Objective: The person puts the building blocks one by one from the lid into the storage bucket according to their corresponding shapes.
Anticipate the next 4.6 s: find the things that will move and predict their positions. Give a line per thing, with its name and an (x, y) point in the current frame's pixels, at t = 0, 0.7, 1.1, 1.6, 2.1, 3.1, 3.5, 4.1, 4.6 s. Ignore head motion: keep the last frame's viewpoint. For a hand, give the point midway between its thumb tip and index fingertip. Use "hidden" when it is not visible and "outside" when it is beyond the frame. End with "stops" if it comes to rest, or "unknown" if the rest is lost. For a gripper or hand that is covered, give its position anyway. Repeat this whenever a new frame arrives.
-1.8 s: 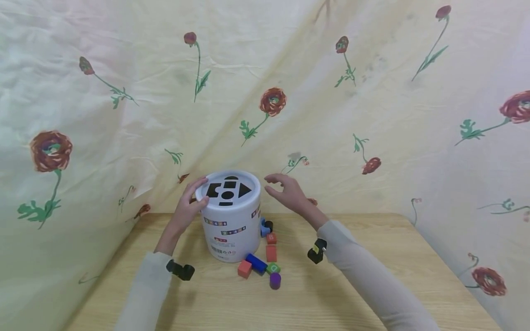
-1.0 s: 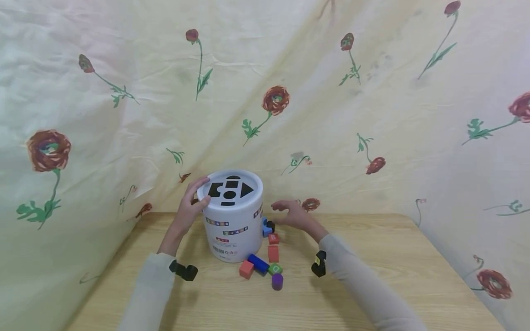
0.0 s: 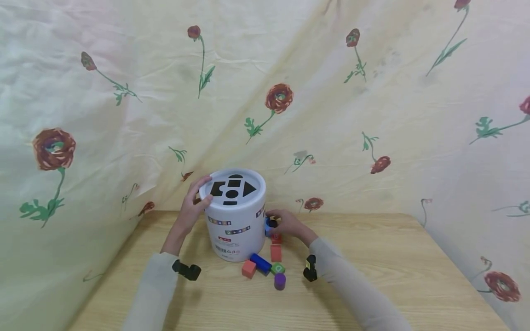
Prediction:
light blue arch block: (269, 228) (274, 229) (274, 228) (273, 229) (273, 225) (277, 215) (283, 204) (282, 182) (261, 175)
right hand: (274, 224) (282, 227) (282, 227) (281, 226) (281, 222) (287, 212) (293, 201) (293, 180) (272, 172)

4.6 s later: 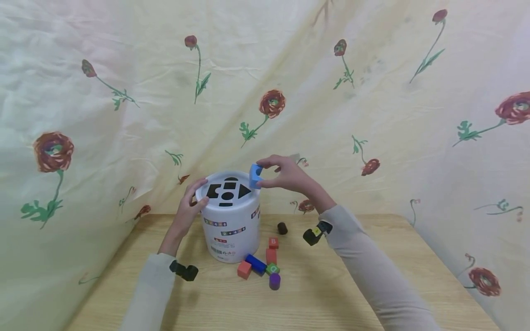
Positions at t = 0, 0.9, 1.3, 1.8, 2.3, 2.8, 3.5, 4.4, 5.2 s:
light blue arch block: (255, 177) (222, 181) (217, 182) (214, 184) (213, 185) (212, 186) (211, 188) hidden hidden
right hand: (266, 174) (232, 179) (227, 180) (224, 182) (223, 184) (222, 185) (222, 187) (224, 185) (235, 185)

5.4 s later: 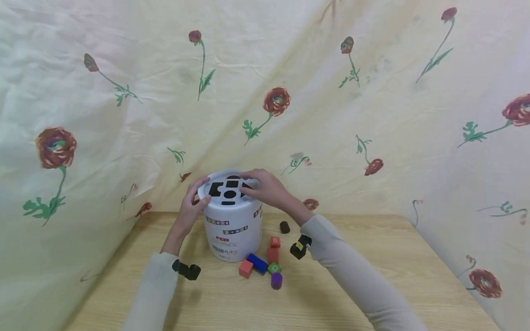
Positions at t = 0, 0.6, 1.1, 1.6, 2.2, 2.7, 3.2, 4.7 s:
black cylinder block: (285, 227) (285, 227) (285, 227) (285, 227) (283, 225) (283, 227) (287, 227) (286, 216)
right hand: (249, 183) (283, 193) (293, 213) (293, 224) (289, 226) (289, 229) (290, 231) (291, 217)

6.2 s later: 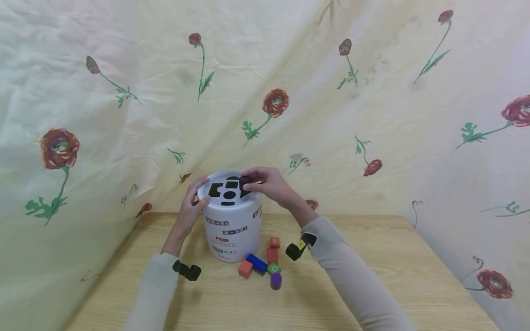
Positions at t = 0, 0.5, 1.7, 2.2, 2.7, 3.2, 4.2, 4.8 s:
black cylinder block: (245, 182) (237, 184) (229, 188) (229, 189) hidden hidden hidden hidden
right hand: (251, 181) (241, 183) (236, 186) (235, 188) (235, 188) (235, 188) (247, 188) (279, 195)

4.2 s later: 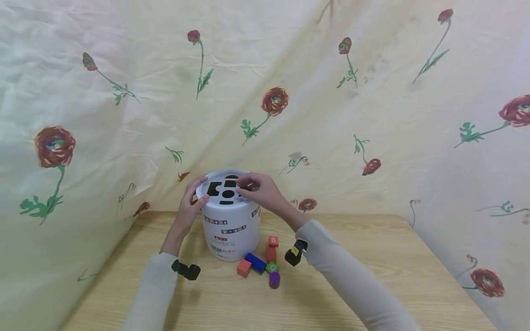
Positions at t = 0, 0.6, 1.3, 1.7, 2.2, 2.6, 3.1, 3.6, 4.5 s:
red block with white marking: (272, 242) (272, 242) (272, 242) (272, 242) (273, 240) (273, 241) (273, 242) (272, 240) (267, 205)
right hand: (246, 187) (278, 194) (284, 227) (284, 235) (282, 240) (282, 242) (282, 241) (281, 238) (275, 205)

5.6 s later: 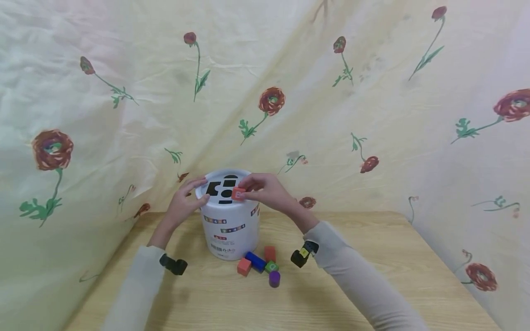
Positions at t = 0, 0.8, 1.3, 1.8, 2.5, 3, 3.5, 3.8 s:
red block with white marking: (238, 194) (226, 197) (226, 197) (226, 197) hidden hidden hidden hidden
right hand: (248, 192) (236, 195) (236, 195) (237, 196) (238, 197) (242, 196) (262, 192) (270, 200)

